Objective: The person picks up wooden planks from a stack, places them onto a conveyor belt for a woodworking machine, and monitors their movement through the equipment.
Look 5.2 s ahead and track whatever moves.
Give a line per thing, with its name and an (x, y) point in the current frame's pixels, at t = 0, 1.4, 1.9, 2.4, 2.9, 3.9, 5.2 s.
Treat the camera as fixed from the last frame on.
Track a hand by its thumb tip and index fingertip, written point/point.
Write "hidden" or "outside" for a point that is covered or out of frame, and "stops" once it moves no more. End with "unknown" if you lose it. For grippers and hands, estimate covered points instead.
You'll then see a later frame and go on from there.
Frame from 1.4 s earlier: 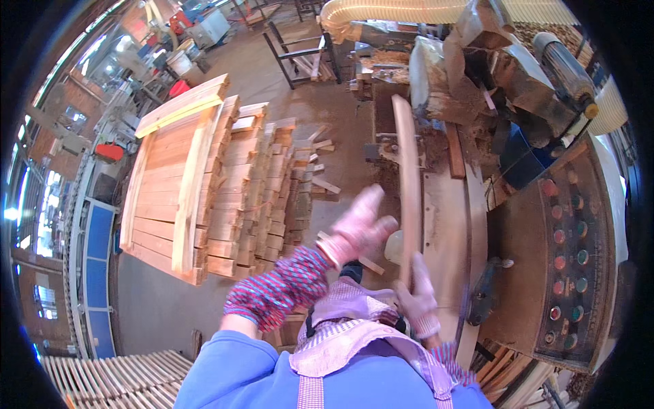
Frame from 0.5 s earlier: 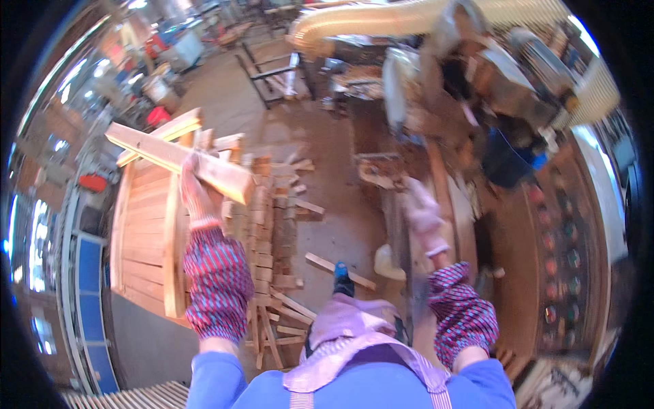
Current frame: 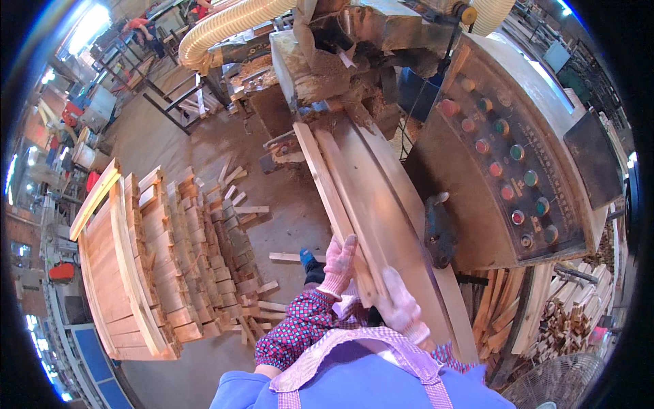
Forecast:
curved wooden plank: (332, 204) (357, 144) (332, 128) hidden hidden hidden hidden
curved wooden plank: (93, 194) (93, 202) (151, 198) (378, 231) (359, 145) hidden hidden
curved wooden plank: (96, 202) (96, 208) (146, 208) (289, 218) (267, 203) (339, 131) hidden
curved wooden plank: (134, 266) (134, 266) (134, 266) (134, 266) (134, 266) (189, 237) (298, 153)
curved wooden plank: (125, 268) (125, 268) (125, 268) (125, 268) (125, 268) (183, 241) (310, 214)
left hand: (351, 235)/(350, 233) (86, 196)/(91, 198) (149, 204)/(156, 190) (304, 229)/(306, 229) (301, 229)/(299, 222) (209, 264)/(220, 250) (323, 270)/(302, 245)
right hand: (376, 299)/(388, 270) (382, 200)/(378, 179) (268, 225)/(264, 186) (399, 296)/(402, 274) (341, 207)/(342, 183) (340, 151)/(338, 137) (355, 294)/(361, 262)

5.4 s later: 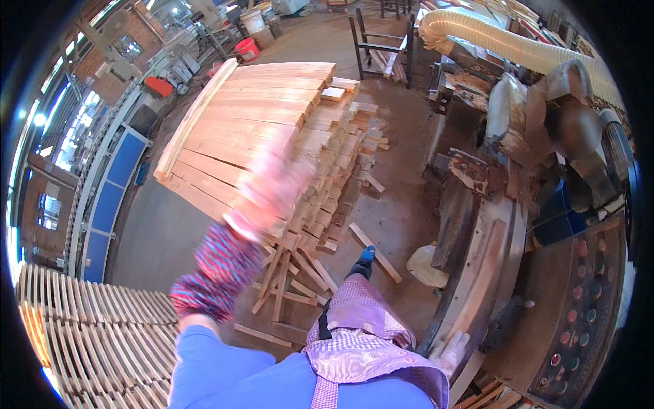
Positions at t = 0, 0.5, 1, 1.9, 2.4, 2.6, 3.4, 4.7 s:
curved wooden plank: (478, 286) (512, 201) hidden hidden hidden hidden hidden hidden
curved wooden plank: (196, 118) (207, 99) (308, 159) (515, 192) (511, 179) hidden hidden hidden
curved wooden plank: (190, 115) (202, 96) (290, 158) (429, 200) (484, 260) (499, 254) (546, 199) hidden
curved wooden plank: hidden hidden hidden hidden (195, 199) (191, 197) (307, 196) (512, 185)
curved wooden plank: hidden hidden hidden hidden (203, 186) (199, 186) (291, 203) (476, 263)
left hand: (313, 168)/(294, 129) (189, 136)/(174, 132) (285, 177)/(328, 181) (426, 238)/(426, 238) (258, 206)/(223, 190) (199, 200)/(198, 194) (313, 218)/(325, 204) (301, 190)/(259, 169)
right hand: (442, 345)/(462, 332) (505, 240)/(513, 224) (351, 274)/(364, 219) (500, 218)/(510, 207) (446, 329)/(469, 313) (462, 315)/(478, 301) (388, 297)/(408, 251) (441, 339)/(464, 324)

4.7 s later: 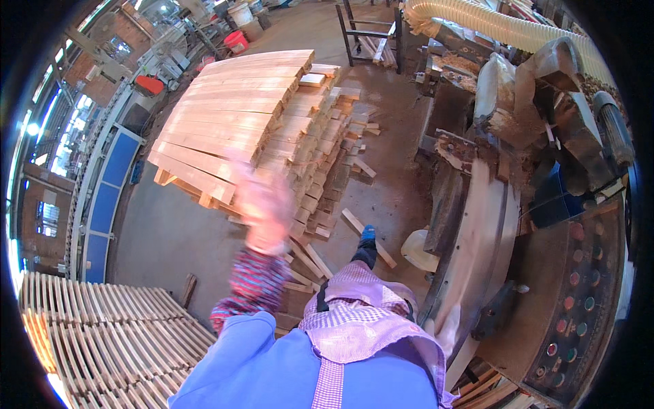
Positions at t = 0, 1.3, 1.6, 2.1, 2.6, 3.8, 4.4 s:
curved wooden plank: (189, 177) (469, 251) (495, 204) (507, 172) hidden hidden hidden
curved wooden plank: (194, 164) (416, 207) (409, 199) (433, 173) (490, 199) hidden hidden
curved wooden plank: hidden (190, 165) (190, 165) (190, 165) (183, 176) (497, 207) hidden
curved wooden plank: hidden (197, 147) (197, 147) (197, 147) (190, 158) (405, 180) (451, 208)
left hand: (280, 171)/(241, 153) (429, 217)/(425, 216) (427, 218)/(422, 212) (417, 221)/(407, 186) (204, 162)/(203, 158) (423, 205)/(412, 191) (365, 185)/(340, 156)
right hand: (431, 323)/(456, 308) (424, 313)/(451, 298) (475, 268)/(493, 257) (413, 276)/(435, 247) (476, 262)/(489, 246) (479, 270)/(491, 257) (422, 298)/(446, 275)

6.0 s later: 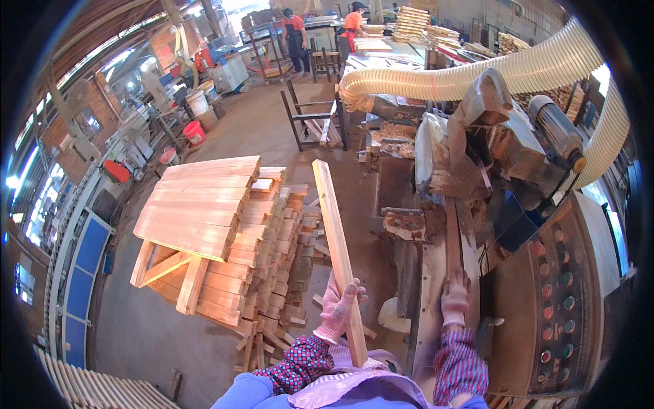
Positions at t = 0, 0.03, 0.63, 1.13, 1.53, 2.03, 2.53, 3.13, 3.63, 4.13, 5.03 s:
curved wooden plank: (453, 243) (450, 241) (443, 212) hidden hidden hidden hidden hidden hidden hidden hidden
curved wooden plank: (339, 258) (334, 258) (425, 305) (448, 226) hidden hidden hidden hidden hidden hidden hidden
curved wooden plank: (179, 244) (179, 244) (179, 244) (176, 261) (350, 252) (449, 249) (445, 231) hidden hidden hidden hidden
curved wooden plank: (183, 232) (183, 232) (183, 232) (181, 253) (336, 253) (363, 270) (392, 270) (446, 237) hidden hidden hidden
curved wooden plank: hidden hidden hidden (179, 236) (179, 236) (179, 236) (179, 236) (171, 243) (344, 262) (446, 257) hidden
curved wooden plank: hidden hidden hidden (182, 226) (182, 226) (182, 226) (182, 226) (174, 235) (330, 264) (362, 274) (444, 298)
left hand: (350, 285)/(340, 269) (350, 283)/(340, 267) (210, 245)/(190, 243) (169, 257)/(177, 249) (342, 280)/(347, 273) (361, 283)/(365, 284) (375, 290)/(362, 263) (165, 232)/(174, 228) (343, 297)/(338, 288) (364, 292)/(364, 289) (192, 216)/(187, 222)
right hand: (443, 289)/(449, 277) (444, 278)/(449, 268) (417, 375)/(432, 356) (441, 256)/(444, 243) (357, 343)/(372, 313) (439, 297)/(448, 286) (386, 346)/(404, 318) (443, 273)/(446, 258) (358, 354)/(373, 323) (438, 313)/(447, 296) (432, 364)/(440, 348)

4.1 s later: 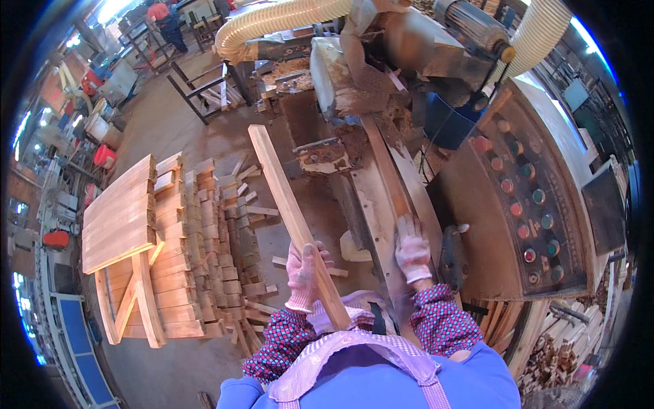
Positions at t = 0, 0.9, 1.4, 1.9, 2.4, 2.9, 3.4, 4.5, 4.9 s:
curved wooden plank: (297, 227) (400, 220) (378, 154) hidden hidden hidden hidden hidden hidden
curved wooden plank: (119, 255) (121, 247) (150, 279) (391, 245) (384, 161) (367, 142) hidden hidden hidden
curved wooden plank: (118, 244) (120, 237) (152, 271) (297, 237) (286, 228) (365, 227) (387, 159) hidden hidden
curved wooden plank: hidden hidden (117, 244) (117, 244) (117, 244) (117, 244) (117, 248) (388, 165) (372, 145)
curved wooden plank: hidden hidden (116, 234) (116, 234) (116, 234) (116, 234) (118, 240) (284, 224) (298, 205)
left hand: (308, 244)/(309, 239) (123, 239)/(123, 246) (156, 275)/(155, 264) (310, 247)/(307, 242) (302, 238)/(298, 233) (209, 216)/(176, 207) (110, 237)/(118, 231) (296, 240)/(294, 236) (332, 240)/(310, 218)
right hand: (400, 236)/(403, 216) (413, 290)/(415, 273) (369, 181)/(370, 165) (399, 318)/(409, 294) (392, 196)/(396, 181) (386, 307)/(397, 280) (401, 203)/(400, 189) (396, 203)/(397, 185) (347, 291)/(351, 254)

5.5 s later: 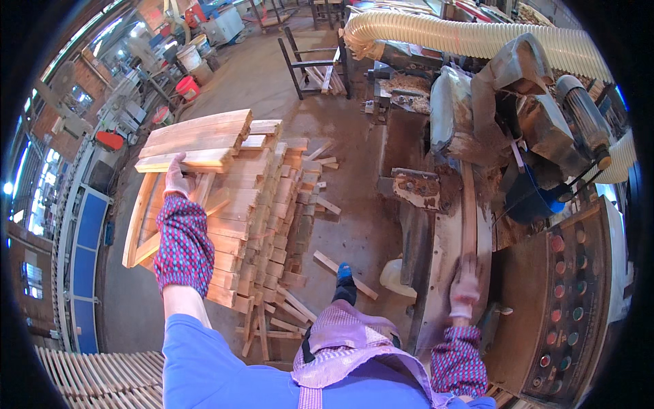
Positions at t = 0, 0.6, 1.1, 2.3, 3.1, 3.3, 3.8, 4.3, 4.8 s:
curved wooden plank: (182, 165) (370, 235) (472, 221) hidden hidden hidden hidden hidden hidden
curved wooden plank: (185, 156) (355, 236) (378, 229) (466, 207) hidden hidden hidden hidden hidden
curved wooden plank: (190, 145) (190, 145) (190, 145) (193, 179) (464, 241) (470, 210) (466, 180) hidden hidden
curved wooden plank: (193, 137) (193, 137) (193, 137) (197, 170) (385, 232) (384, 223) (447, 288) (468, 205) hidden
pair of curved wooden planks: hidden hidden hidden (195, 129) (195, 129) (195, 129) (195, 129) (187, 143) (339, 221)
left hand: (182, 154)/(186, 154) (361, 260)/(359, 250) (375, 253)/(374, 248) (193, 169)/(205, 165) (389, 267)/(386, 257) (390, 259)/(386, 249) (265, 144)/(236, 130) (184, 133)/(192, 131) (354, 275)/(355, 253)
right hand: (459, 269)/(465, 254) (374, 331)/(392, 302) (460, 265)/(469, 249) (455, 236)/(464, 223) (444, 309)/(454, 294) (460, 246)/(466, 235) (422, 356)/(439, 339) (462, 249)/(469, 233) (366, 324)/(382, 288)

